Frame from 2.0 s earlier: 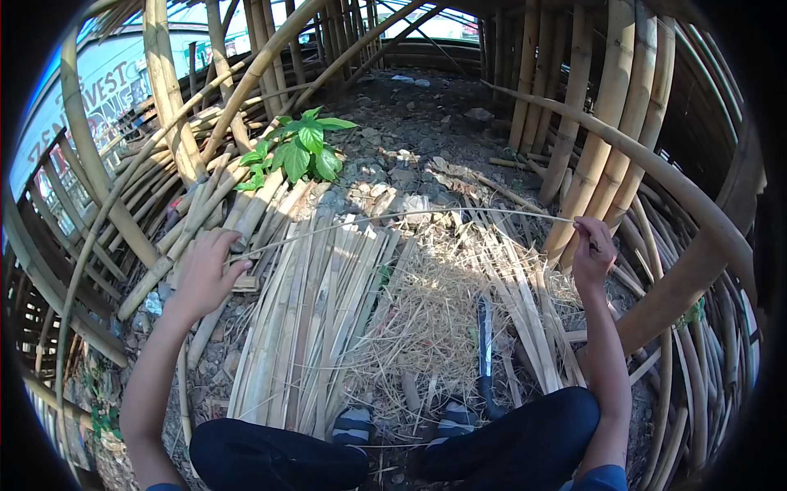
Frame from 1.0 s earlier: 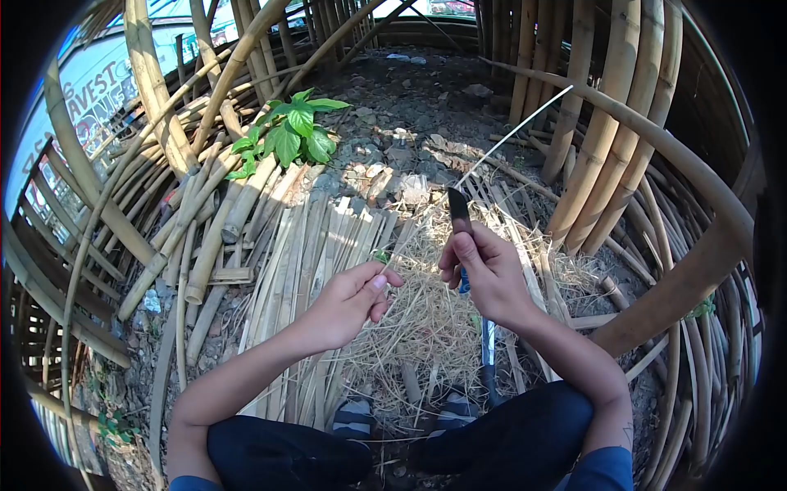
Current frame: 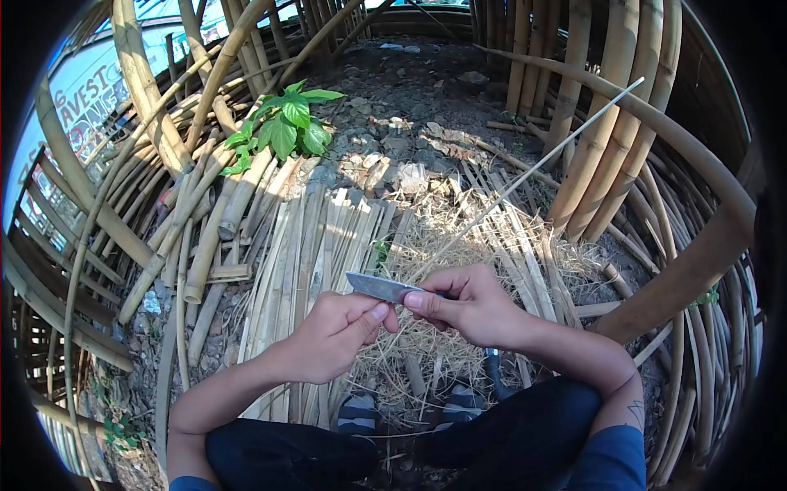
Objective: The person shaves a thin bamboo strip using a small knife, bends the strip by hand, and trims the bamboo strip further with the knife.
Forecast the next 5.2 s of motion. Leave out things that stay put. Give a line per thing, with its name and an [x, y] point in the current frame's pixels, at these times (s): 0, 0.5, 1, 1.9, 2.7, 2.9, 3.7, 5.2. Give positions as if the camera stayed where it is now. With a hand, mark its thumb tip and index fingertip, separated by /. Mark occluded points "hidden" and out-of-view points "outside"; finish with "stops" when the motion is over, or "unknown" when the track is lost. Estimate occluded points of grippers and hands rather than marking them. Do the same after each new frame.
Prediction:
thin bamboo strip: [510, 189] [461, 197] [497, 191] [486, 192] [480, 226] [479, 234] [428, 223] [475, 196]
small blue-handled knife: [400, 293] [480, 203] [396, 294] [441, 256] [534, 208] [557, 204] [605, 213] [394, 303]
left hand: [386, 310]/[392, 330] [358, 315]/[364, 335] [380, 311]/[393, 326] [373, 319]/[382, 336] [335, 341]/[341, 356] [325, 346]/[328, 361] [305, 336]/[315, 349] [370, 314]/[383, 327]
right hand: [407, 299]/[411, 316] [483, 201]/[480, 233] [399, 298]/[403, 318] [444, 256]/[444, 284] [537, 208]/[534, 240] [561, 205]/[557, 234] [610, 206]/[598, 226] [400, 306]/[403, 324]

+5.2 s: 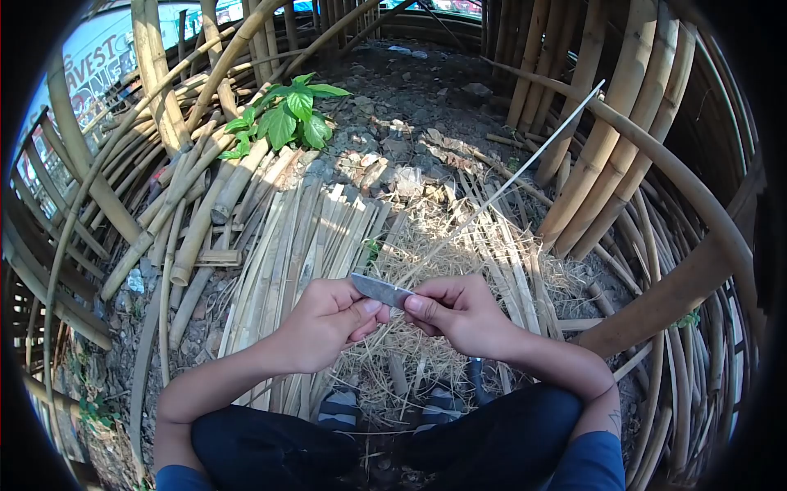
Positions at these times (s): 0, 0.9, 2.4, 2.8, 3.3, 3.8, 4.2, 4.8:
thin bamboo strip: [488, 203] [498, 221] [459, 199] [473, 235] [482, 254] [484, 251] [472, 237] [486, 205]
small blue-handled knife: [401, 297] [526, 226] [505, 231] [495, 250] [539, 247] [539, 240] [483, 249] [386, 299]
left hand: [379, 305]/[391, 318] [367, 310]/[375, 317] [324, 305]/[337, 316] [359, 316]/[372, 320] [333, 337]/[343, 341] [333, 333]/[339, 339] [353, 325]/[358, 332] [373, 310]/[381, 304]
right hand: [408, 300]/[407, 318] [517, 216]/[506, 229] [510, 227]/[496, 248] [488, 220]/[485, 233] [533, 216]/[534, 238] [528, 219]/[527, 240] [465, 238]/[465, 251] [388, 298]/[385, 330]

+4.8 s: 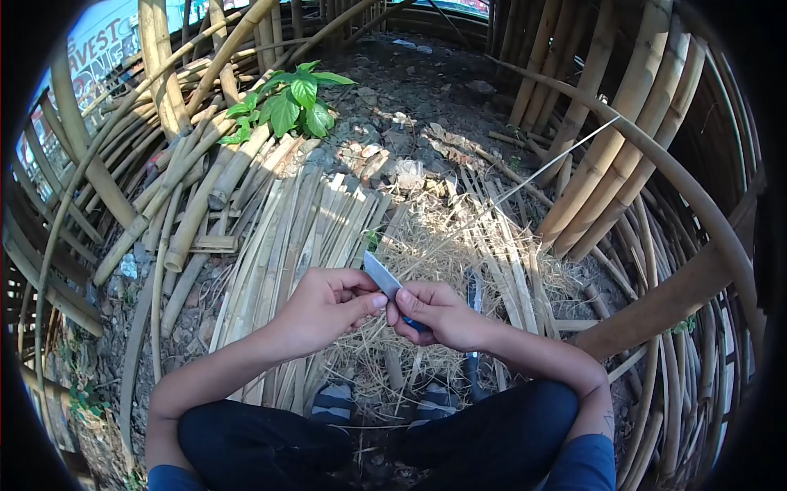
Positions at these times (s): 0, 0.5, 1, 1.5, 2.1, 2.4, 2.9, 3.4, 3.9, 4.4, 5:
thin bamboo strip: [502, 199] [506, 209] [509, 209] [469, 192] [516, 208] [481, 203] [500, 209] [507, 210] [484, 209] [506, 205] [497, 207]
small blue-handled knife: [396, 291] [399, 295] [401, 289] [446, 239] [400, 292] [452, 250] [411, 288] [390, 305] [432, 274] [400, 305] [414, 300]
left hand: [382, 301]/[390, 295] [381, 308]/[387, 303] [381, 303]/[386, 304] [358, 294]/[368, 293] [374, 304]/[384, 311] [350, 301]/[361, 307] [369, 306]/[375, 322] [374, 302]/[387, 311] [363, 304]/[358, 330] [373, 310]/[375, 329] [367, 303]/[368, 328]
right hand: [398, 289]/[394, 322] [401, 291]/[408, 327] [408, 279]/[413, 318] [453, 237]/[450, 278] [403, 288]/[413, 327] [459, 247]/[458, 288] [414, 284]/[422, 321] [395, 299]/[407, 336] [441, 263]/[441, 308] [403, 301]/[414, 337] [415, 294]/[422, 329]

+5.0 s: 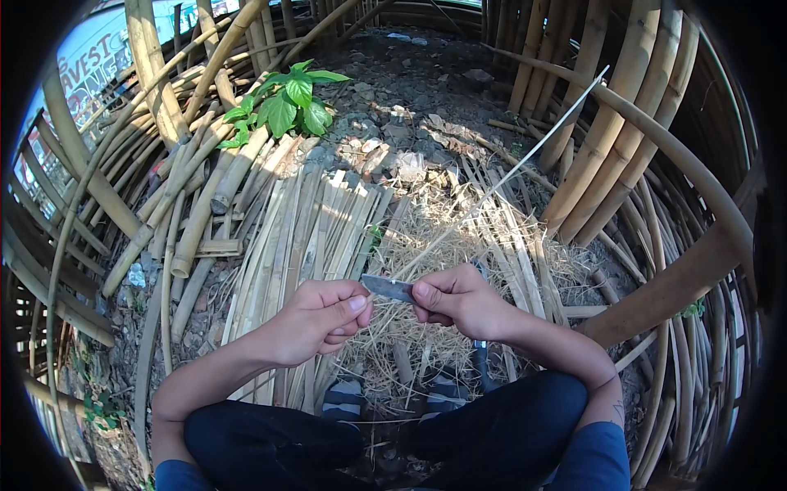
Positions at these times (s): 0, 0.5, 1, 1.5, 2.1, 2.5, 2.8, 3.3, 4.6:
thin bamboo strip: [489, 194] [481, 204] [487, 185] [478, 193] [486, 201] [505, 203] [497, 205] [494, 197] [468, 240]
small blue-handled knife: [411, 293] [490, 230] [452, 239] [456, 241] [458, 244] [407, 289] [414, 283] [441, 258] [567, 227]
left hand: [363, 298]/[365, 323] [353, 311]/[354, 336] [399, 299]/[416, 306] [374, 300]/[383, 305] [373, 299]/[384, 294] [387, 302]/[399, 297] [384, 298]/[396, 290] [379, 299]/[390, 296] [288, 313]/[300, 313]
right hand: [411, 286]/[421, 322] [497, 223]/[489, 263] [455, 236]/[434, 266] [462, 236]/[462, 275] [464, 237]/[469, 279] [409, 287]/[426, 323] [415, 280]/[427, 316] [447, 252]/[454, 294] [575, 223]/[572, 257]

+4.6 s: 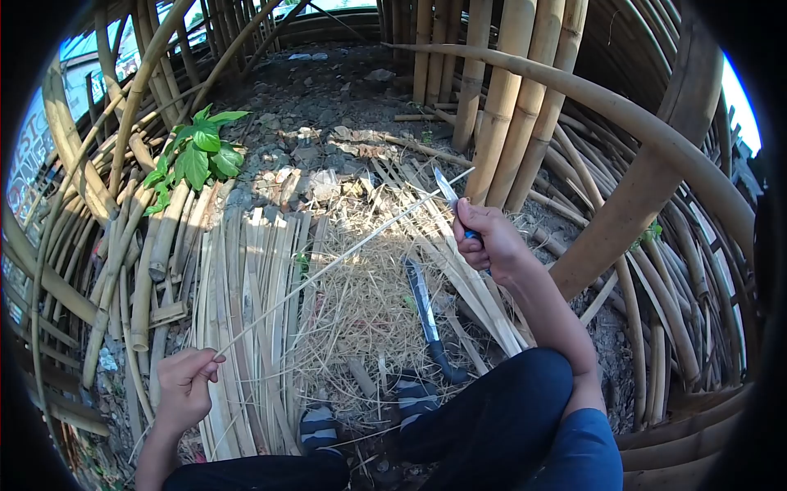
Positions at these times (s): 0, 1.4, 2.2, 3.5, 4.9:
thin bamboo strip: [354, 249] [368, 176] [333, 202] [370, 203] [350, 218]
small blue-handled knife: [455, 204] [289, 306] [352, 227] [312, 303] [348, 250]
left hand: [209, 361]/[218, 358] [284, 317]/[290, 305] [269, 325]/[275, 316] [283, 334]/[291, 322] [271, 335]/[279, 328]
right hand: [463, 196]/[469, 233] [290, 304]/[306, 332] [353, 230]/[359, 262] [313, 299]/[337, 328] [352, 244]/[368, 277]

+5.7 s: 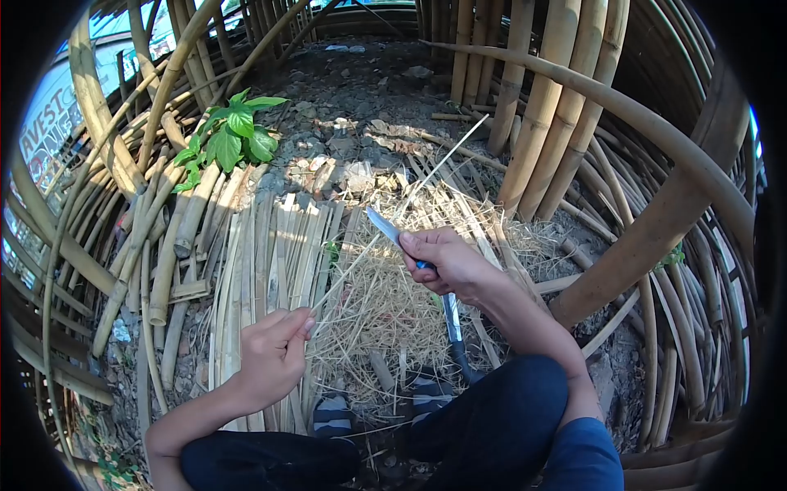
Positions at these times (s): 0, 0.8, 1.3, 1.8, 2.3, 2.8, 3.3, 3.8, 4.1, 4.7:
thin bamboo strip: [401, 211] [397, 218] [398, 226] [399, 234] [397, 246] [399, 247] [398, 248] [401, 252] [402, 238] [419, 251]
small blue-handled knife: [398, 238] [436, 207] [448, 205] [458, 202] [478, 202] [484, 204] [482, 206] [486, 208] [507, 203] [485, 202]
right hand: [404, 234]/[416, 266] [439, 206]/[450, 231] [447, 202]/[455, 225] [455, 193]/[464, 216] [478, 191]/[485, 211] [483, 191]/[491, 209] [481, 194]/[488, 213] [484, 199]/[493, 217] [516, 185]/[505, 200] [480, 182]/[474, 196]

